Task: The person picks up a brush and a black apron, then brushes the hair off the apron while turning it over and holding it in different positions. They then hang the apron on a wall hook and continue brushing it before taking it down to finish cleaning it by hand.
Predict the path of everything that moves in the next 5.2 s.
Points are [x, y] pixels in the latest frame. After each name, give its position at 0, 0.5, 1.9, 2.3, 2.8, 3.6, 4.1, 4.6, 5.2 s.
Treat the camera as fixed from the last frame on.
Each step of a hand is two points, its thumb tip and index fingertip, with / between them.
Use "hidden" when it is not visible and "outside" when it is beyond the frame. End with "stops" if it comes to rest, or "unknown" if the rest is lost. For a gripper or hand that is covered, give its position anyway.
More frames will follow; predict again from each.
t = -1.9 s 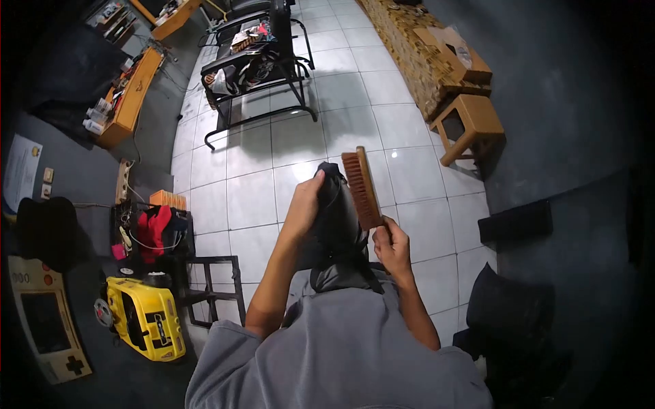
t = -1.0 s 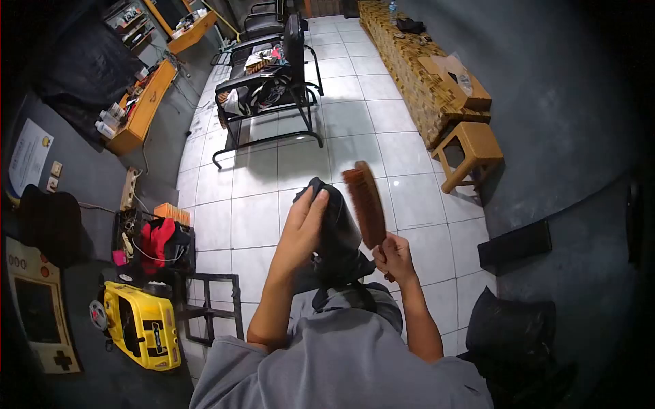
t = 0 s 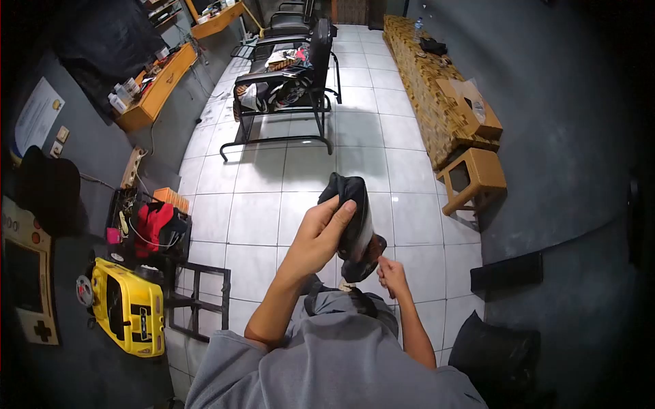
wooden hand brush: [377, 252] [386, 225] [368, 257] [403, 215] [386, 198] [438, 206] [349, 235] [363, 271] [365, 234]
black apron: [353, 223] [347, 216] [360, 205] [349, 229] [335, 214] [369, 143] [322, 242] [357, 172] [328, 236]
left hand: [351, 206]/[362, 205] [371, 222]/[366, 205] [366, 231]/[347, 181] [370, 262]/[364, 232] [311, 220]/[307, 197] [339, 139]/[337, 125] [311, 230]/[311, 225] [329, 153]/[342, 138] [310, 219]/[307, 218]
right hand: [381, 257]/[375, 267] [394, 248]/[386, 260] [374, 269]/[376, 282] [369, 238]/[373, 231] [351, 224]/[359, 219] [398, 175]/[404, 168] [345, 258]/[346, 259] [386, 211]/[395, 205] [351, 248]/[348, 252]

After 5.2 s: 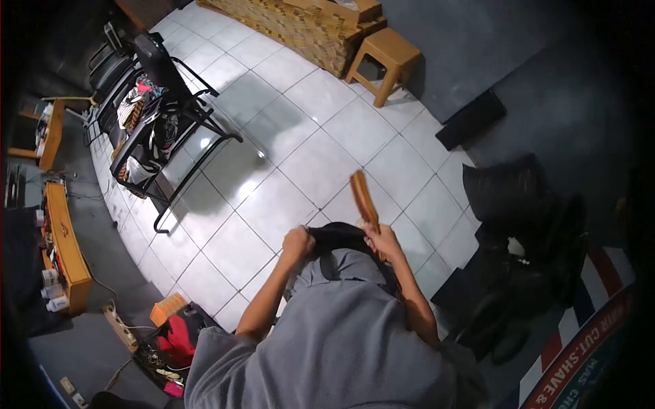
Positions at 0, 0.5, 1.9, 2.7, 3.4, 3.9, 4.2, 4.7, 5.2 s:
wooden hand brush: [365, 204] [413, 177] [524, 177] [557, 157] [583, 146] [604, 132] hidden hidden hidden
black apron: [338, 235] [355, 179] [461, 198] [505, 171] [548, 171] [579, 160] [603, 128] hidden hidden
left hand: [309, 236]/[303, 235] [391, 227]/[389, 174] [507, 184]/[506, 184] [532, 139]/[532, 135] [587, 163]/[586, 157] [603, 143]/[605, 140] unknown
right hand: [366, 228]/[365, 232] [400, 215]/[397, 189] [510, 189]/[511, 181] [547, 162]/[550, 163] [583, 161]/[582, 159] [603, 147]/[603, 143] unknown

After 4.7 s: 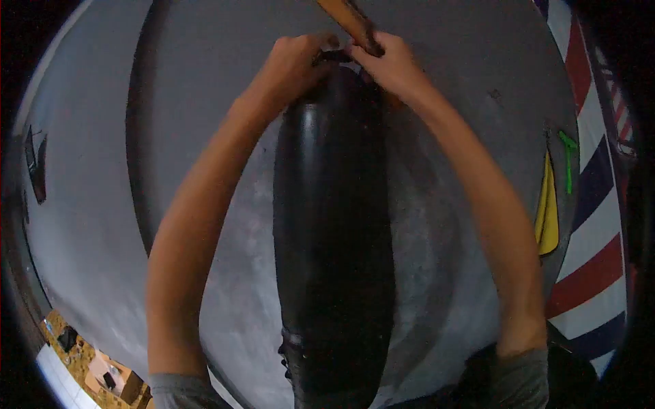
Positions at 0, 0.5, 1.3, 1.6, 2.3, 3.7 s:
wooden hand brush: [348, 18] [311, 38] [337, 61] [336, 130] outside hidden
black apron: [334, 235] [333, 242] [337, 268] [337, 268] [337, 268] hidden
left hand: [332, 61]/[332, 50] [322, 78]/[310, 69] [288, 98]/[291, 96] [275, 174]/[279, 169] outside unknown
right hand: [348, 50]/[357, 52] [334, 71]/[345, 54] [391, 111]/[389, 97] [406, 181]/[400, 163] outside/[411, 403] unknown

